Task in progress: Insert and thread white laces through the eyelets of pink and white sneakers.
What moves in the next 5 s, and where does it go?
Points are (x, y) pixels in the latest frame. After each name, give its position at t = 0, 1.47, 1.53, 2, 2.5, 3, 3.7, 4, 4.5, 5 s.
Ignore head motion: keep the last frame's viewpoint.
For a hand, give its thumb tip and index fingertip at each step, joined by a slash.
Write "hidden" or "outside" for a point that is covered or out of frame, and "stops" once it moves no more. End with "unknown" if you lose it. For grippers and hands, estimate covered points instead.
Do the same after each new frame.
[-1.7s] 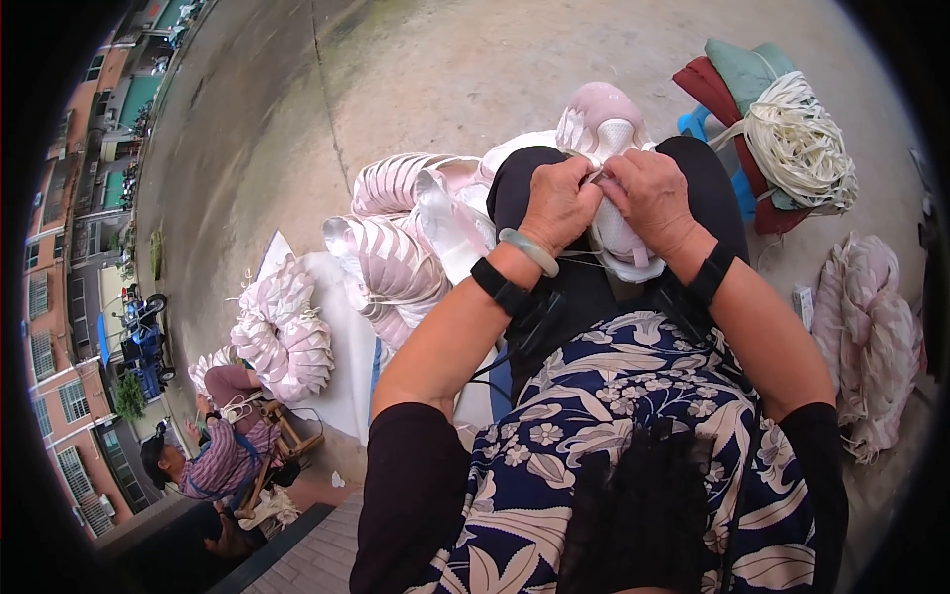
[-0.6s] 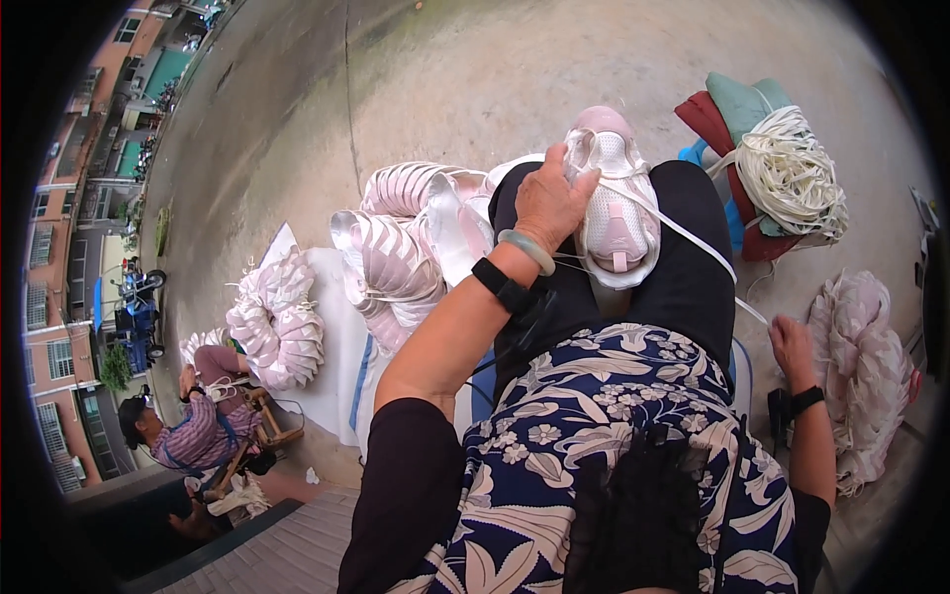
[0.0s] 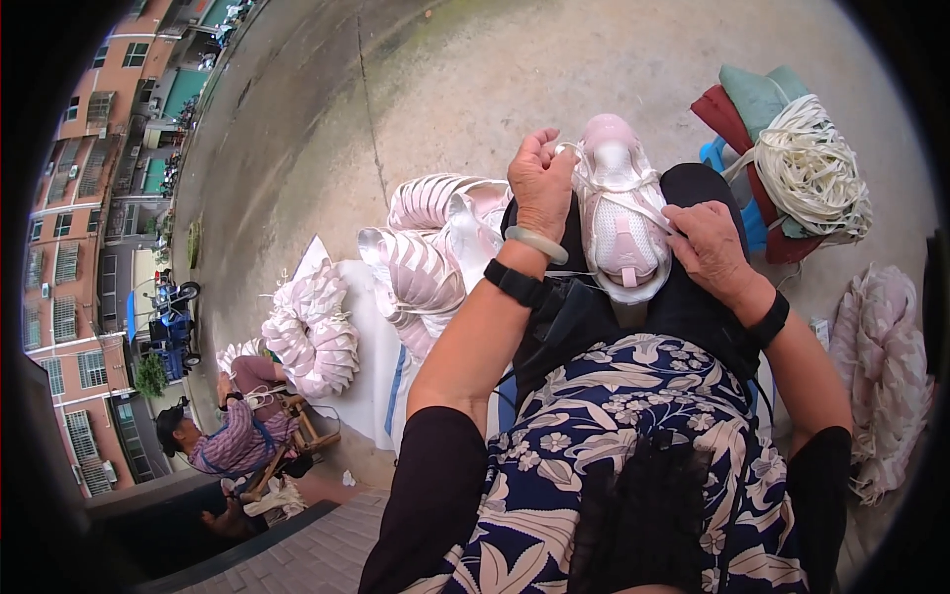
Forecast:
pink and white sneaker: (620, 208) (622, 209) (623, 209) (627, 206) (632, 203) (643, 217) (625, 206) stops
white shoelace: (617, 195) (636, 214) (637, 213) (632, 184) (636, 189) (647, 183) (630, 192) (602, 202) (623, 190) (620, 196)
left hand: (571, 152)/(556, 135) (602, 165)/(592, 182) (600, 163)/(591, 181) (619, 192)/(611, 184) (629, 199)/(614, 176) (636, 190)/(633, 191) (515, 235)/(510, 243) (354, 333)/(363, 342) (283, 291)/(297, 303) (283, 343)/(297, 351)
right hand: (677, 242)/(667, 216) (786, 320)/(789, 325) (780, 323)/(783, 325) (637, 230)/(647, 163) (653, 213)/(654, 195) (656, 192)/(650, 189) (667, 222)/(673, 208) (655, 223)/(664, 211) (660, 173)/(662, 172) (656, 178)/(657, 176)

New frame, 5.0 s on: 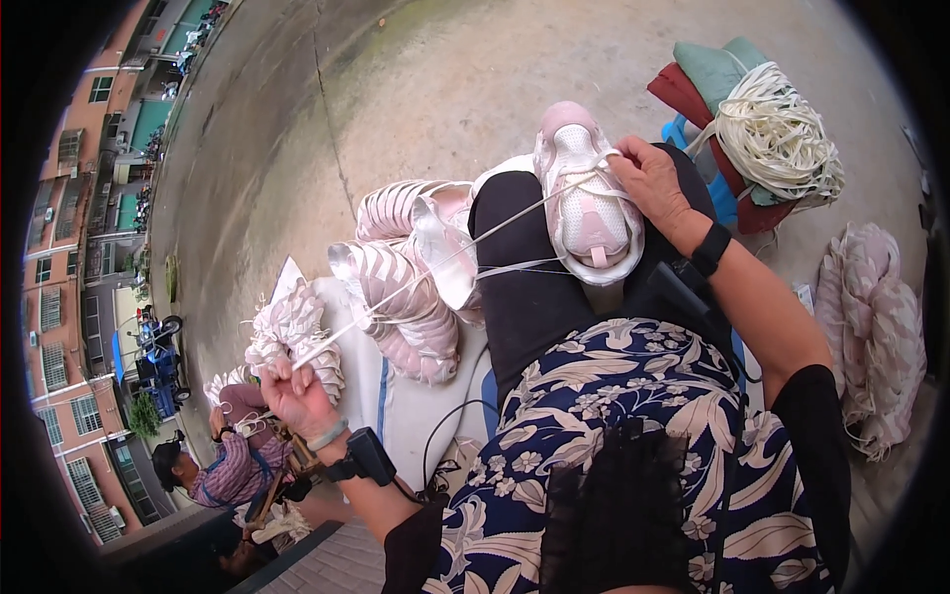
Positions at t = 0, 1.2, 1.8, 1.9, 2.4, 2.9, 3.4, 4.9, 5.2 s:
white shoelace: (576, 183) (584, 180) (583, 182) (583, 182) (584, 175) (586, 173) (599, 165) (583, 174) (584, 173)
left hand: (259, 370)/(274, 377) (322, 363)/(319, 360) (336, 330)/(341, 342) (422, 321)/(420, 335) (550, 184)/(548, 178) (565, 192)/(562, 205) (591, 203)/(586, 200) (551, 175)/(553, 186) (561, 180)/(550, 182)
right hand: (613, 160)/(615, 158) (891, 253)/(891, 236) (862, 263)/(861, 275) (780, 261)/(782, 272) (631, 153)/(624, 165) (625, 165)/(622, 167) (621, 164)/(619, 164) (634, 176)/(631, 171) (635, 176)/(632, 170)

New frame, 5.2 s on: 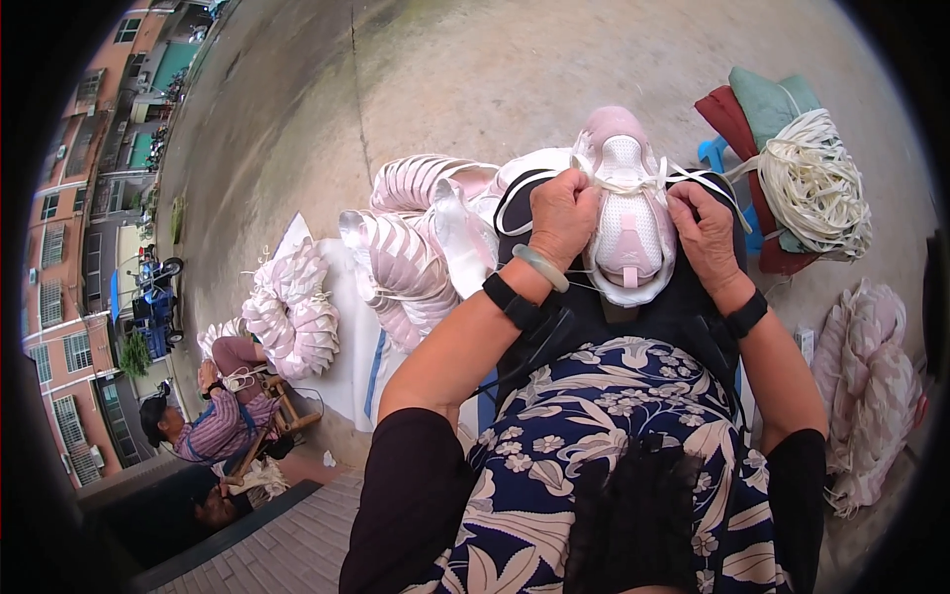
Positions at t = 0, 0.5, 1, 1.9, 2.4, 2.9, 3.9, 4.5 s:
white shoelace: (622, 187) (600, 184) (587, 183) (630, 184) (619, 188) (574, 190) (634, 212) (628, 192)
left hand: (597, 190)/(585, 189) (602, 221)/(590, 194) (590, 210)/(587, 205) (606, 214)/(603, 202) (562, 179)/(562, 173) (550, 208)/(554, 199) (609, 199)/(606, 180) (605, 187)/(595, 177)
right hand: (673, 200)/(671, 194) (618, 210)/(613, 200) (601, 208)/(607, 205) (808, 337)/(809, 337) (764, 267)/(765, 271) (594, 197)/(598, 190) (765, 242)/(750, 279) (688, 224)/(696, 206)

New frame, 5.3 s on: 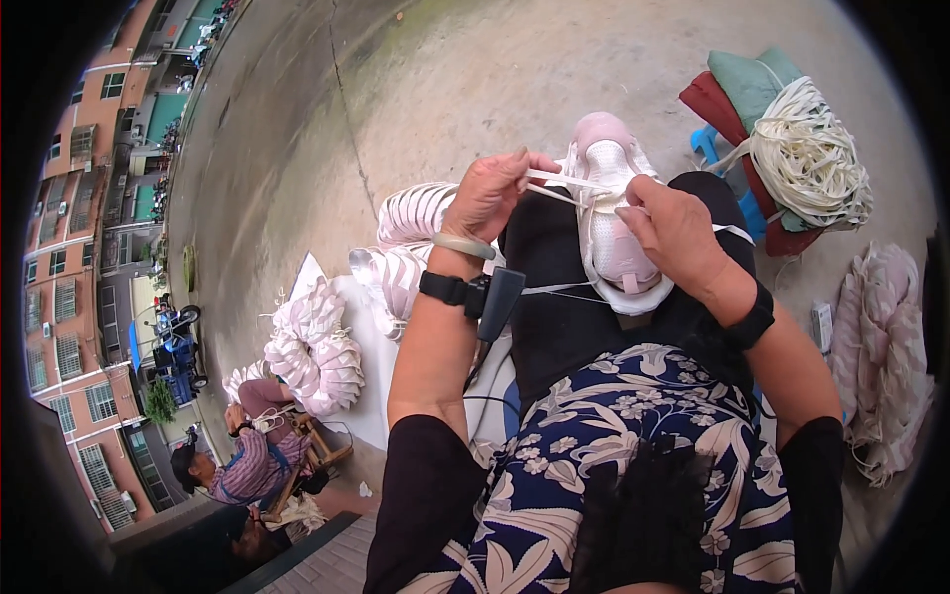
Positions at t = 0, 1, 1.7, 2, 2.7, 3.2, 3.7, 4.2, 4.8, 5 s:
white shoelace: (588, 193) (625, 214) (639, 196) (646, 196) (597, 210) (615, 207) (623, 207) (618, 207) (606, 212) (607, 213)
left hand: (521, 147)/(543, 177) (584, 215)/(583, 198) (631, 215)/(623, 210) (639, 207)/(634, 198) (372, 347)/(367, 348) (562, 229)/(559, 214) (598, 232)/(592, 217) (596, 230)/(590, 226) (475, 277)/(475, 280) (493, 289)/(492, 295)
right hand: (624, 211)/(636, 212) (751, 294)/(760, 287) (651, 225)/(653, 200) (656, 213)/(649, 199) (639, 238)/(658, 193) (671, 216)/(664, 201) (656, 174)/(647, 170) (637, 204)/(660, 214) (644, 214)/(655, 211) (652, 233)/(660, 226)

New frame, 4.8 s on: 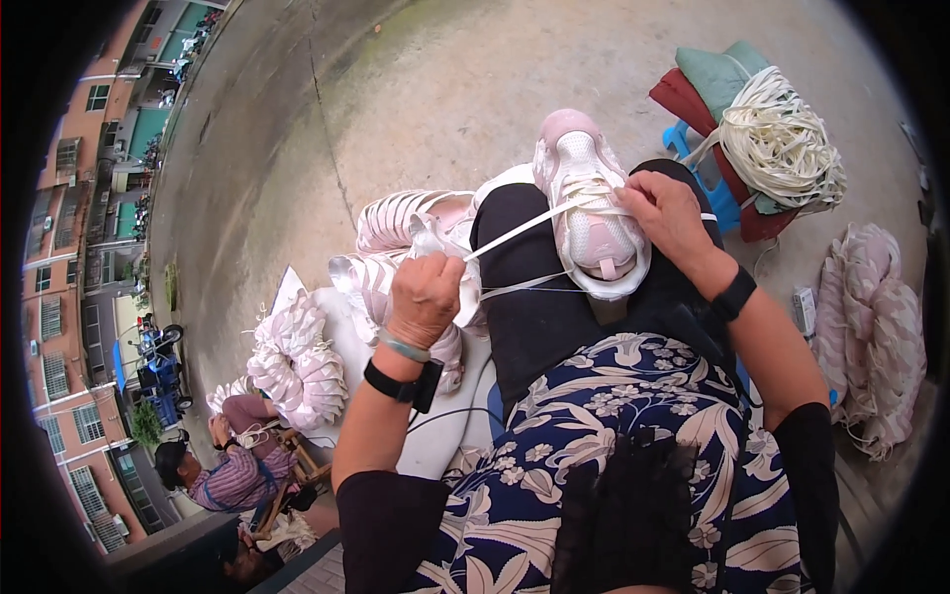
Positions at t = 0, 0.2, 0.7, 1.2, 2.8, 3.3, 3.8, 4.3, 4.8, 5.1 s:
left hand: (453, 271)/(454, 273) (472, 282)/(471, 287) (470, 280)/(472, 286) (467, 247)/(461, 260) (450, 212)/(448, 219) (460, 179)/(456, 187) (453, 212)/(452, 221) (421, 289)/(421, 290) (324, 332)/(330, 334) (332, 333)/(338, 341)
right hand: (618, 202)/(629, 199) (627, 219)/(635, 212) (627, 210)/(629, 199) (617, 194)/(622, 192) (635, 201)/(644, 201) (594, 188)/(607, 215) (659, 200)/(655, 195) (750, 217)/(750, 212) (839, 231)/(839, 222) (848, 246)/(844, 240)

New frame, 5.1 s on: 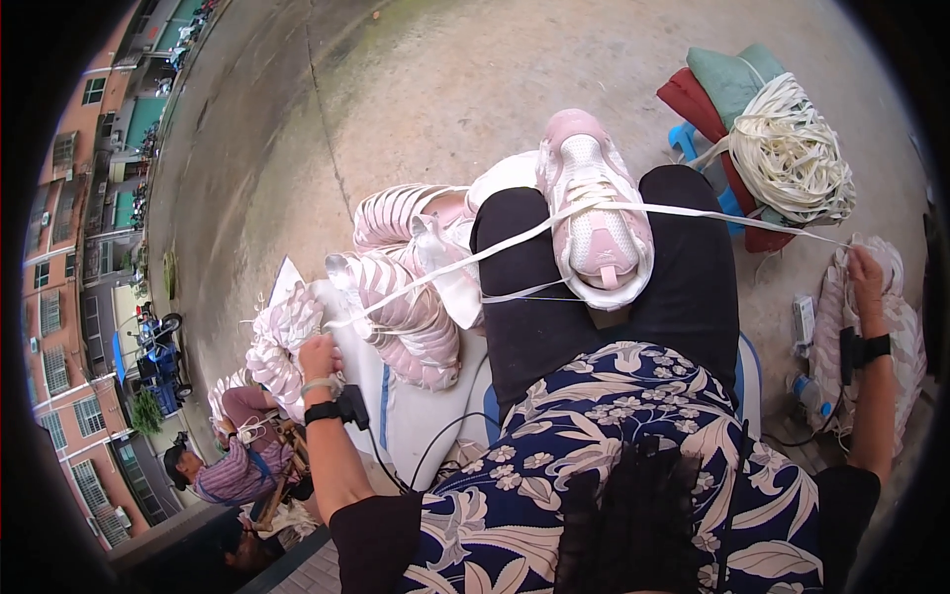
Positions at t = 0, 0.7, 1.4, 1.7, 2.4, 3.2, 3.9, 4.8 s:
white shoelace: (591, 202) (591, 197) (592, 199) (588, 199) (586, 199) (590, 198) (549, 201) (589, 202)
left hand: (329, 336)/(335, 343) (553, 195)/(552, 205) (543, 211)/(549, 226) (543, 223)/(546, 229) (545, 205)/(548, 215) (586, 236)/(565, 207) (566, 226)/(567, 205) (654, 273)/(650, 276)
right hand: (850, 260)/(847, 253) (624, 196)/(622, 196) (630, 197)/(626, 196) (629, 198)/(627, 198) (623, 208)/(631, 198) (630, 230)/(635, 203) (579, 213)/(578, 215) (683, 269)/(683, 267)

